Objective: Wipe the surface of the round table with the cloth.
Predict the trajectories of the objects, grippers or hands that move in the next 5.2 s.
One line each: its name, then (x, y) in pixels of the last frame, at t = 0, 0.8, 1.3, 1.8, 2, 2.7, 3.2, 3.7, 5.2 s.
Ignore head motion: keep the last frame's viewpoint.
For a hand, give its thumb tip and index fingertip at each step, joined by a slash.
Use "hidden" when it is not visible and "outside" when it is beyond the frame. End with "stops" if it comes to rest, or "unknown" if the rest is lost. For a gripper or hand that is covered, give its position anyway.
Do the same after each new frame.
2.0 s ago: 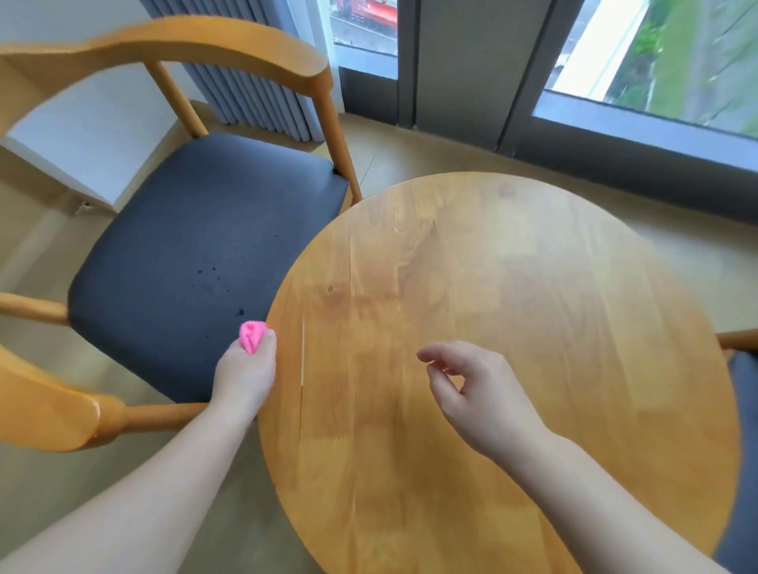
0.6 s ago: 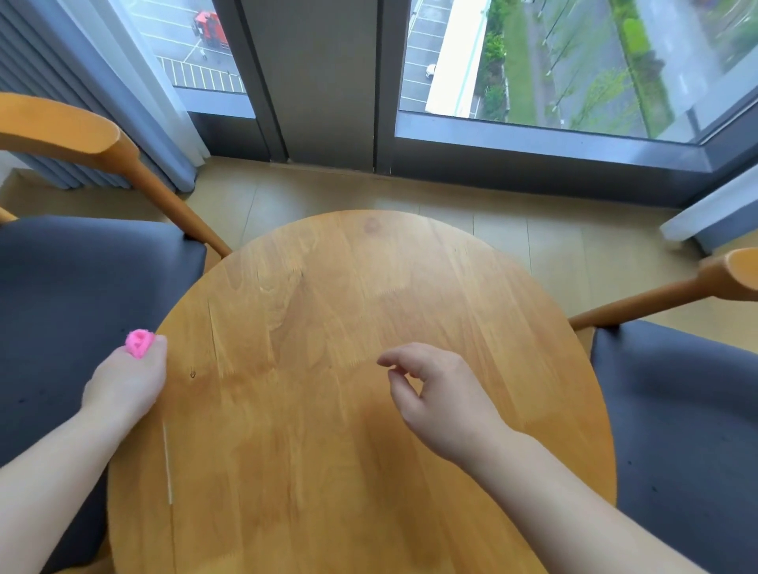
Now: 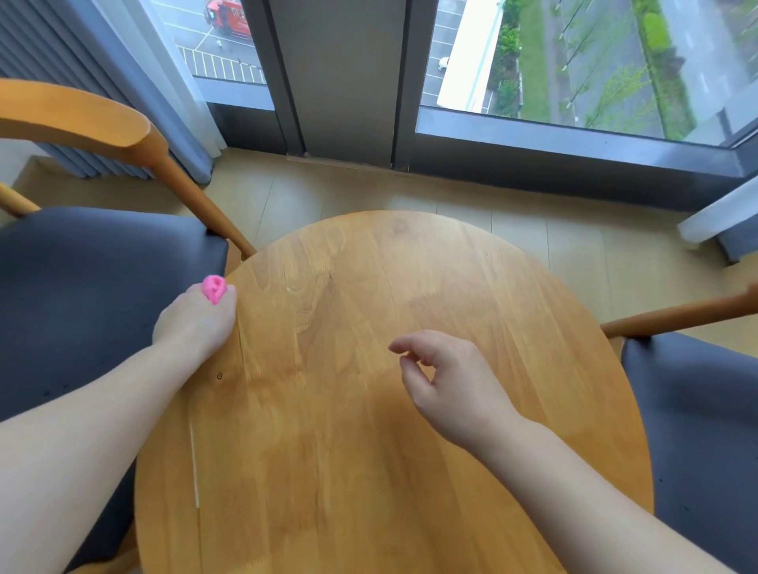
pink cleaning cloth: (214, 289) (298, 232) (393, 215) (461, 228) (497, 240) (550, 277) (580, 308) (618, 376) (630, 421)
left hand: (223, 282)/(221, 311) (308, 228)/(287, 234) (402, 217)/(384, 221) (471, 229)/(450, 230) (505, 243)/(483, 241) (561, 281)/(540, 265) (592, 315)/(572, 293) (632, 381)/(613, 356) (639, 487)/(662, 475)
right hand: (404, 358)/(385, 344) (401, 329)/(383, 318) (466, 328)/(448, 316) (511, 333)/(494, 321) (531, 329)/(514, 317) (606, 353)/(587, 337) (672, 378)/(650, 361) (709, 400)/(688, 386) (699, 402)/(647, 435)

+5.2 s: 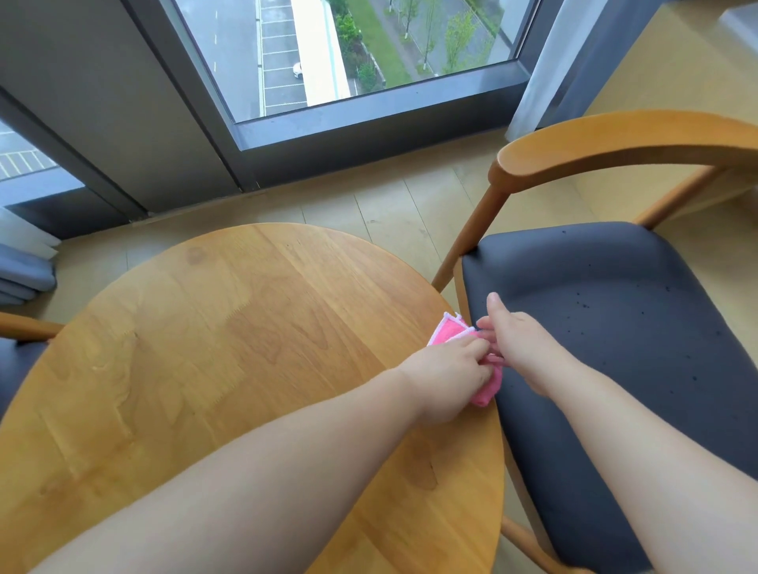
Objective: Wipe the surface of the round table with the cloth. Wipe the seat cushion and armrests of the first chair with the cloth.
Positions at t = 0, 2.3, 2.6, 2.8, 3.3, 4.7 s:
pink cleaning cloth: (454, 334) hidden outside outside hidden hidden
left hand: (474, 386)/(493, 366) outside outside outside unknown

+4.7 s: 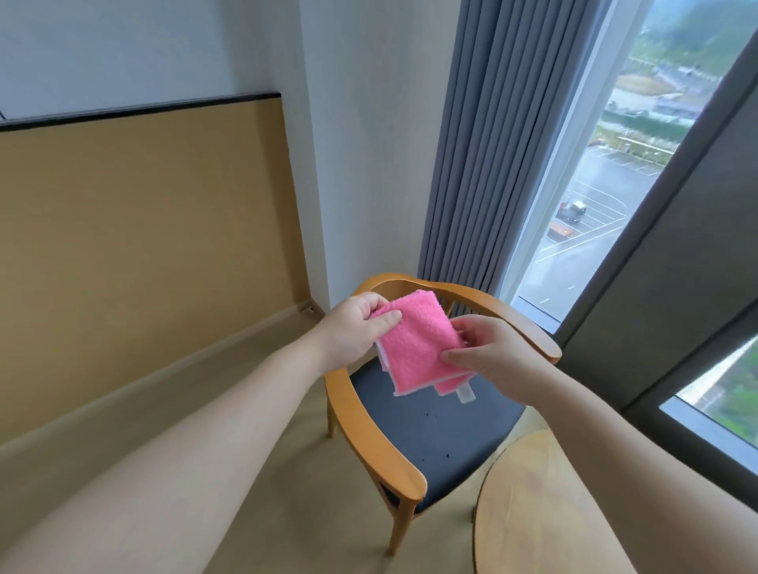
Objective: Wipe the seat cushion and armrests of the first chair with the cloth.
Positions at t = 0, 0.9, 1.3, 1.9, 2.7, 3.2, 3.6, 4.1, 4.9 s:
pink cleaning cloth: (420, 343) (409, 364) (388, 375) (366, 387) (347, 369) (384, 346) (372, 359) (347, 391) (409, 366)
left hand: (401, 310)/(400, 320) (337, 351)/(317, 340) (340, 346)/(326, 334) (329, 342)/(319, 328) (320, 349)/(320, 332) (322, 350)/(322, 331) (323, 349)/(321, 331) (326, 349)/(329, 334) (334, 353)/(339, 359)
right hand: (438, 356)/(434, 334) (426, 354)/(419, 345) (404, 369)/(398, 361) (386, 388)/(380, 380) (331, 386)/(328, 373) (377, 357)/(377, 349) (364, 372)/(365, 361) (342, 416)/(335, 399) (405, 382)/(403, 367)

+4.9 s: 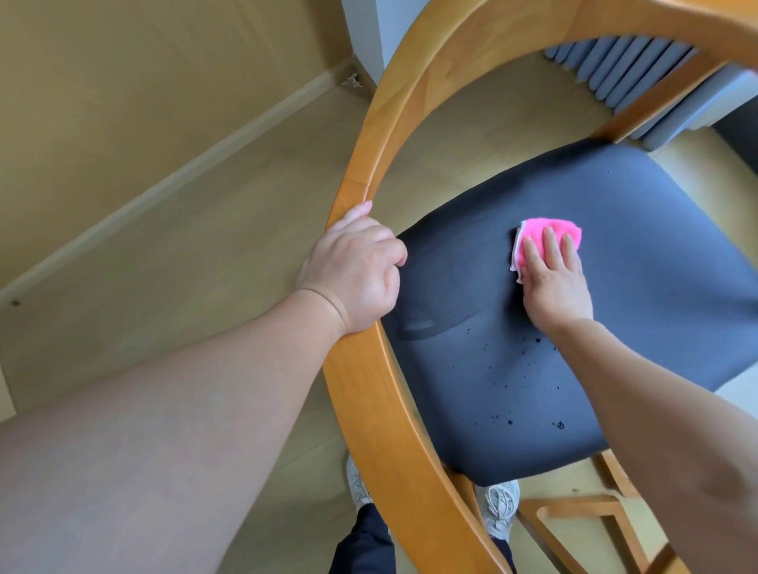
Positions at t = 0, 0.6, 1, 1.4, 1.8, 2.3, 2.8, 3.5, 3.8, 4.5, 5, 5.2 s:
pink cleaning cloth: (546, 240) (418, 345) (432, 356) (465, 342) (598, 289) (457, 387) (547, 354) (490, 420) (484, 429) (611, 398) (552, 400) (621, 379)
left hand: (377, 256)/(389, 263) (373, 247)/(379, 261) (412, 335)/(417, 330) (412, 335)/(416, 338) (420, 336)/(419, 342) (421, 336)/(419, 340) (427, 349)/(424, 348) (427, 347)/(420, 351) (430, 347)/(423, 351) (437, 354)/(425, 357) (435, 353)/(427, 344) (452, 333)/(462, 324)
right hand: (529, 274)/(530, 240) (425, 389)/(399, 358) (417, 401)/(400, 366) (469, 382)/(449, 345) (582, 323)/(582, 282) (454, 433)/(434, 398) (549, 395)/(533, 355) (484, 477)/(467, 427) (496, 481)/(471, 437) (580, 432)/(596, 384) (535, 430)/(541, 385) (592, 395)/(617, 357)

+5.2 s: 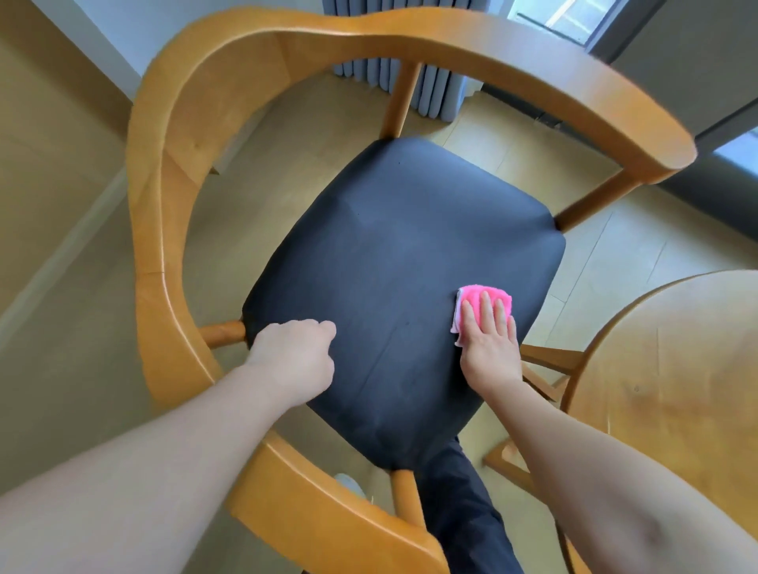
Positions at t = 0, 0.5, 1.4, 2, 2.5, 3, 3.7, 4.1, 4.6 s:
pink cleaning cloth: (482, 307) (535, 191) (452, 245) (507, 166) (432, 238) (387, 241) (454, 144) (356, 190) (325, 178)
left hand: (324, 342)/(333, 329) (403, 288)/(419, 285) (361, 261)/(377, 258) (348, 259)/(363, 255) (335, 261)/(347, 261) (326, 244)/(332, 237) (316, 245)/(325, 238) (296, 243)/(303, 237) (297, 240)/(305, 232)
right hand: (470, 330)/(471, 292) (525, 214)/(525, 191) (445, 275)/(441, 251) (497, 181)/(504, 163) (422, 273)/(419, 244) (384, 268)/(375, 246) (451, 150)/(454, 136) (353, 222)/(342, 196) (325, 195)/(319, 183)

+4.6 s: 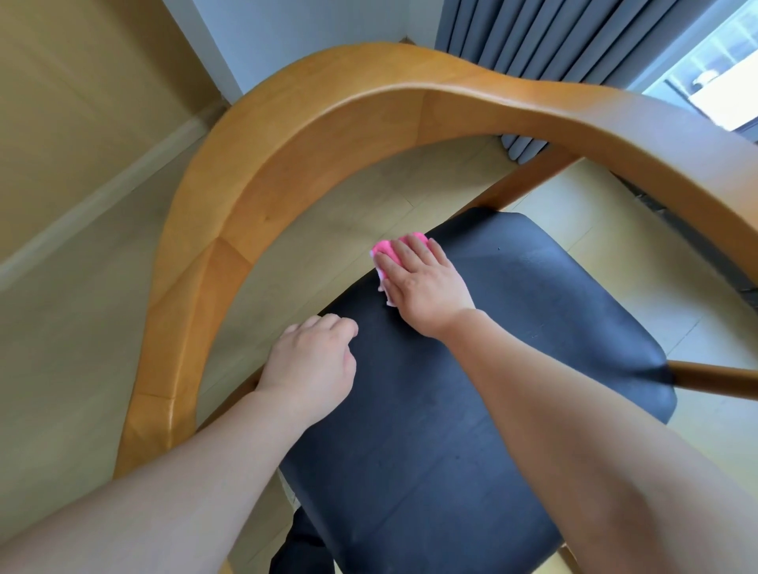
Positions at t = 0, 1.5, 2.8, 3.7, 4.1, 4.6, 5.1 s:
pink cleaning cloth: (394, 252) (403, 452) hidden hidden hidden hidden hidden
left hand: (341, 338)/(353, 325) (370, 361)/(388, 346) unknown
right hand: (388, 276)/(383, 253) (389, 505)/(382, 455) unknown

